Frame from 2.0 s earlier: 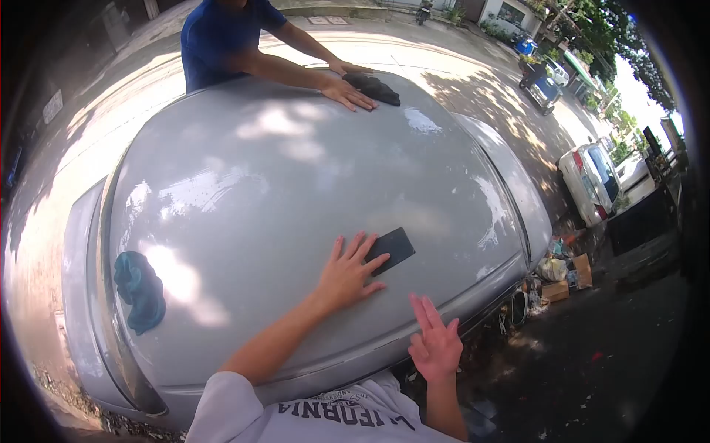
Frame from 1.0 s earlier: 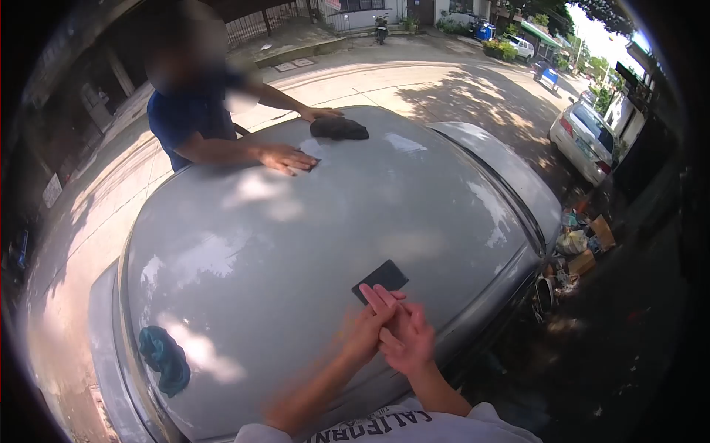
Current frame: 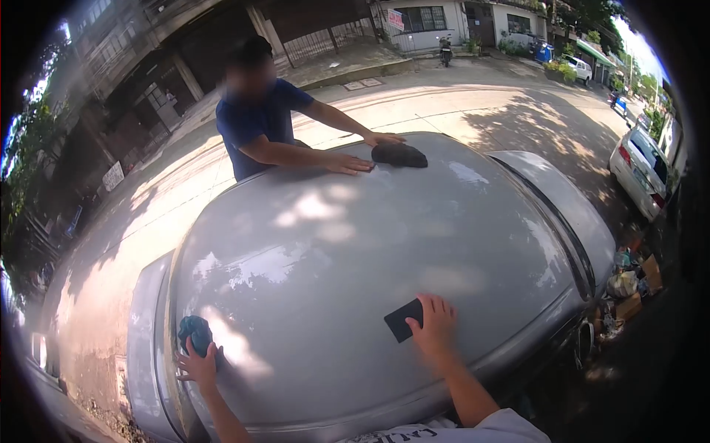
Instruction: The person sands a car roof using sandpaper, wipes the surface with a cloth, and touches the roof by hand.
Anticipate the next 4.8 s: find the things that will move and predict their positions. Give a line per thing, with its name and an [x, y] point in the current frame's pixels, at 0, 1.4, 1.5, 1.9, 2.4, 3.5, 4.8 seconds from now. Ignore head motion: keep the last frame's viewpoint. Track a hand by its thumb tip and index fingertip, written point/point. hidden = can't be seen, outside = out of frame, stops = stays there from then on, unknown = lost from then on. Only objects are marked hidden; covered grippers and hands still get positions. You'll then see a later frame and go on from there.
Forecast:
black rectangular sandpaper: [407, 319] [529, 285] [521, 275] [210, 300] [197, 273] [219, 315] [526, 283]
teal cloth: [196, 337] [179, 338] [173, 370] [171, 389] [170, 387] [172, 383] [187, 341]
left hand: [213, 343]/[189, 337] [189, 324]/[176, 328] [175, 352]/[166, 360] [172, 366]/[166, 372] [164, 369]/[162, 377] [164, 374]/[165, 383] [199, 319]/[180, 316]
right hand: [408, 319]/[420, 293] [531, 285]/[537, 281] [510, 269]/[516, 261] [216, 318]/[206, 304] [189, 295]/[185, 282] [215, 329]/[213, 308] [494, 286]/[511, 275]

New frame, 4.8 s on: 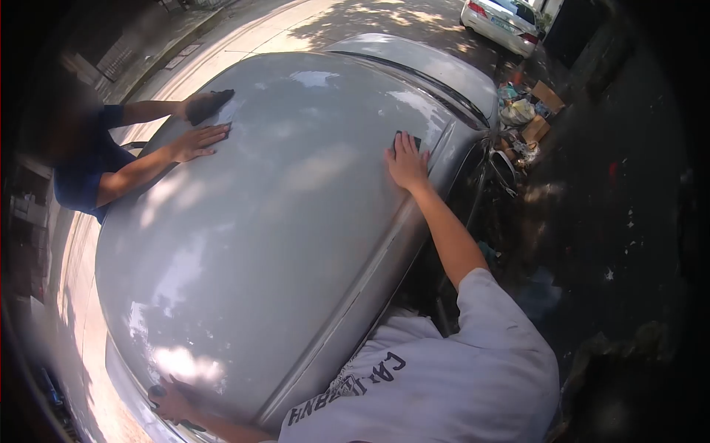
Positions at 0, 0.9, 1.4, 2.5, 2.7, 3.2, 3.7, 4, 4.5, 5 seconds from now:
black rectangular sandpaper: [407, 146] [411, 111] [393, 90] [250, 137] [193, 250] [228, 299] stops
left hand: [160, 373]/[148, 384] [205, 221]/[187, 216] unknown
right hand: [373, 164]/[387, 145] [384, 113]/[395, 103] [363, 86]/[375, 80] [238, 153]/[240, 134] [194, 276]/[181, 247] [236, 282]/[227, 272] [318, 221]/[290, 238] [362, 224]/[320, 249] [337, 215]/[295, 243] [316, 202]/[279, 232]

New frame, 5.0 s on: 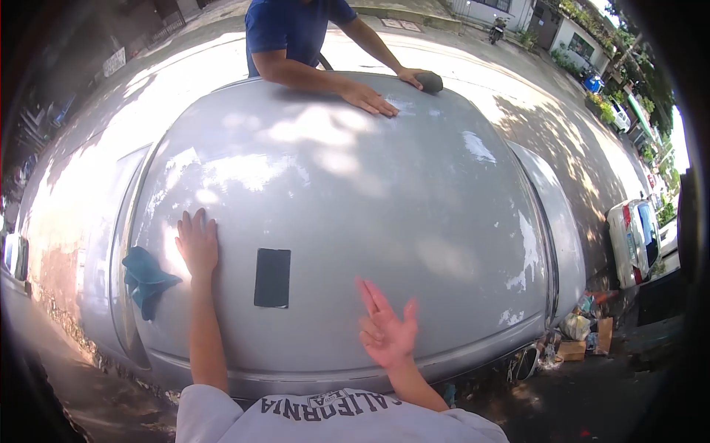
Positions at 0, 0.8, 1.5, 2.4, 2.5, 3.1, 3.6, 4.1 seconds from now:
black rectangular sandpaper: [272, 278] [321, 296] [321, 290] [321, 290] [321, 290] [327, 305] [325, 293] [314, 279]
left hand: [211, 224]/[199, 210] [348, 293]/[356, 273] [352, 319]/[365, 299] [352, 321]/[359, 306] [353, 319]/[358, 303] [321, 280]/[329, 272] [318, 304]/[322, 278] [153, 267]/[141, 263]
right hand: [419, 298]/[369, 284] [408, 318]/[375, 291] [402, 320]/[365, 302] [383, 331]/[351, 312] [382, 330]/[352, 309] [377, 331]/[352, 303] [321, 351]/[329, 315] [291, 307]/[297, 269]

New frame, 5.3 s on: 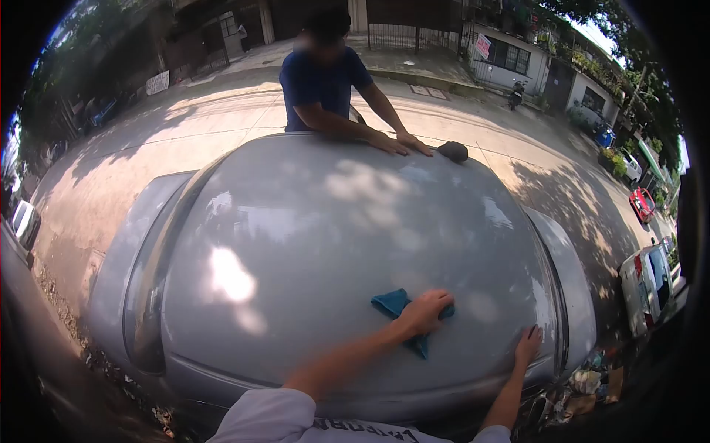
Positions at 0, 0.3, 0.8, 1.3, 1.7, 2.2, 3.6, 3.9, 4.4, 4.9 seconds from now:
black rectangular sandpaper: [534, 334] [533, 334] [532, 336] [532, 338] [530, 338] [508, 319] [388, 332] [508, 312] [328, 254] [508, 266]
teal cloth: [410, 316] [426, 358] [271, 292] [345, 268] [450, 342] [191, 263] [177, 276] stops
left hand: [438, 320]/[447, 305] [439, 369]/[461, 360] [271, 278]/[256, 244] [354, 271]/[348, 258] [452, 339]/[457, 325] [194, 253]/[175, 248] [378, 297]/[380, 273] [290, 251]/[276, 233] [260, 248]/[246, 234] [257, 250]/[243, 236]
right hand: [526, 328]/[538, 326] [527, 327]/[537, 325] [527, 330]/[538, 328] [528, 333]/[538, 330] [527, 331]/[537, 328] [492, 315]/[511, 310] [369, 346]/[396, 318] [489, 310]/[508, 301] [302, 269]/[325, 242] [494, 261]/[511, 259]

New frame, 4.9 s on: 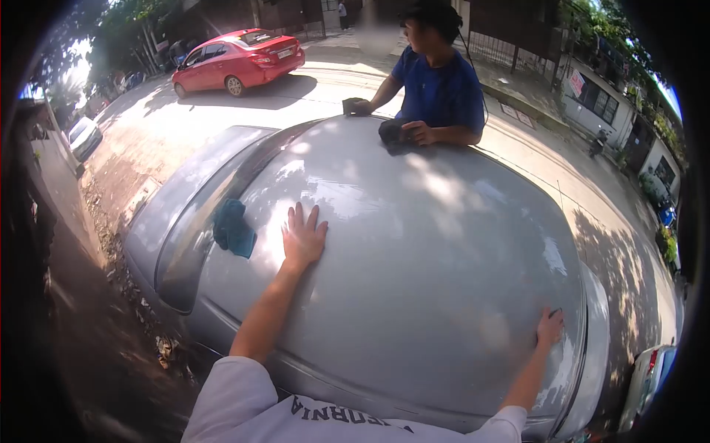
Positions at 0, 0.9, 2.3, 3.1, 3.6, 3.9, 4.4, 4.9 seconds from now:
black rectangular sandpaper: [554, 317] [460, 298] [354, 274] [539, 396] [553, 401] [539, 327] [476, 211] [567, 360]
left hand: [325, 224]/[315, 207] [367, 210]/[353, 191] [329, 206]/[321, 186] [333, 227]/[324, 208] [428, 253]/[429, 231] [411, 236]/[406, 214] [411, 233]/[408, 213] [276, 227]/[271, 208]
right hand: [544, 307]/[558, 311] [441, 307]/[471, 290] [325, 295]/[359, 262] [523, 382]/[541, 385] [548, 382]/[558, 392] [534, 324]/[553, 320] [455, 214]/[478, 204] [566, 346]/[574, 352]

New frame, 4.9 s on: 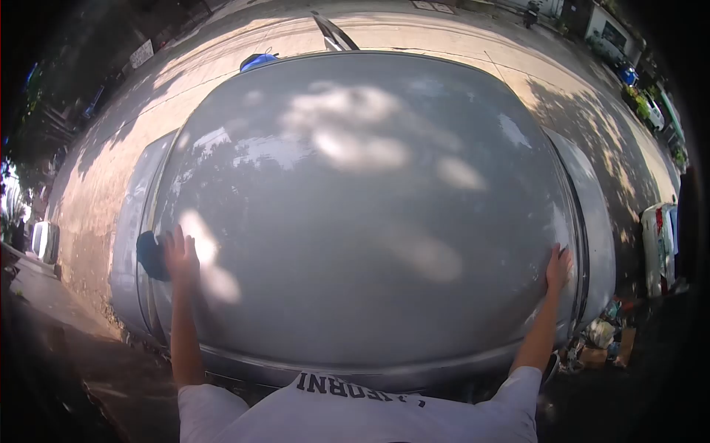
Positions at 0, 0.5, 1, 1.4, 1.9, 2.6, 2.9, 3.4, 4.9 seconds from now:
black rectangular sandpaper: [560, 256] [248, 271] [194, 252] [181, 251] [196, 303] [323, 318] [462, 268] [506, 216] [517, 177]
left hand: [190, 241]/[178, 227] [185, 230]/[179, 217] [149, 232]/[153, 224] [143, 235]/[149, 228] [144, 233]/[153, 226] [191, 218]/[186, 202] [225, 214]/[218, 197] [215, 201]/[202, 187] [201, 227]/[192, 213]
right hand: [553, 241]/[566, 245] [246, 302]/[242, 257] [189, 261]/[184, 228] [188, 282]/[178, 246] [204, 337]/[193, 295] [311, 355]/[319, 317] [425, 273]/[466, 258] [465, 199]/[492, 196] [492, 160]/[514, 162]

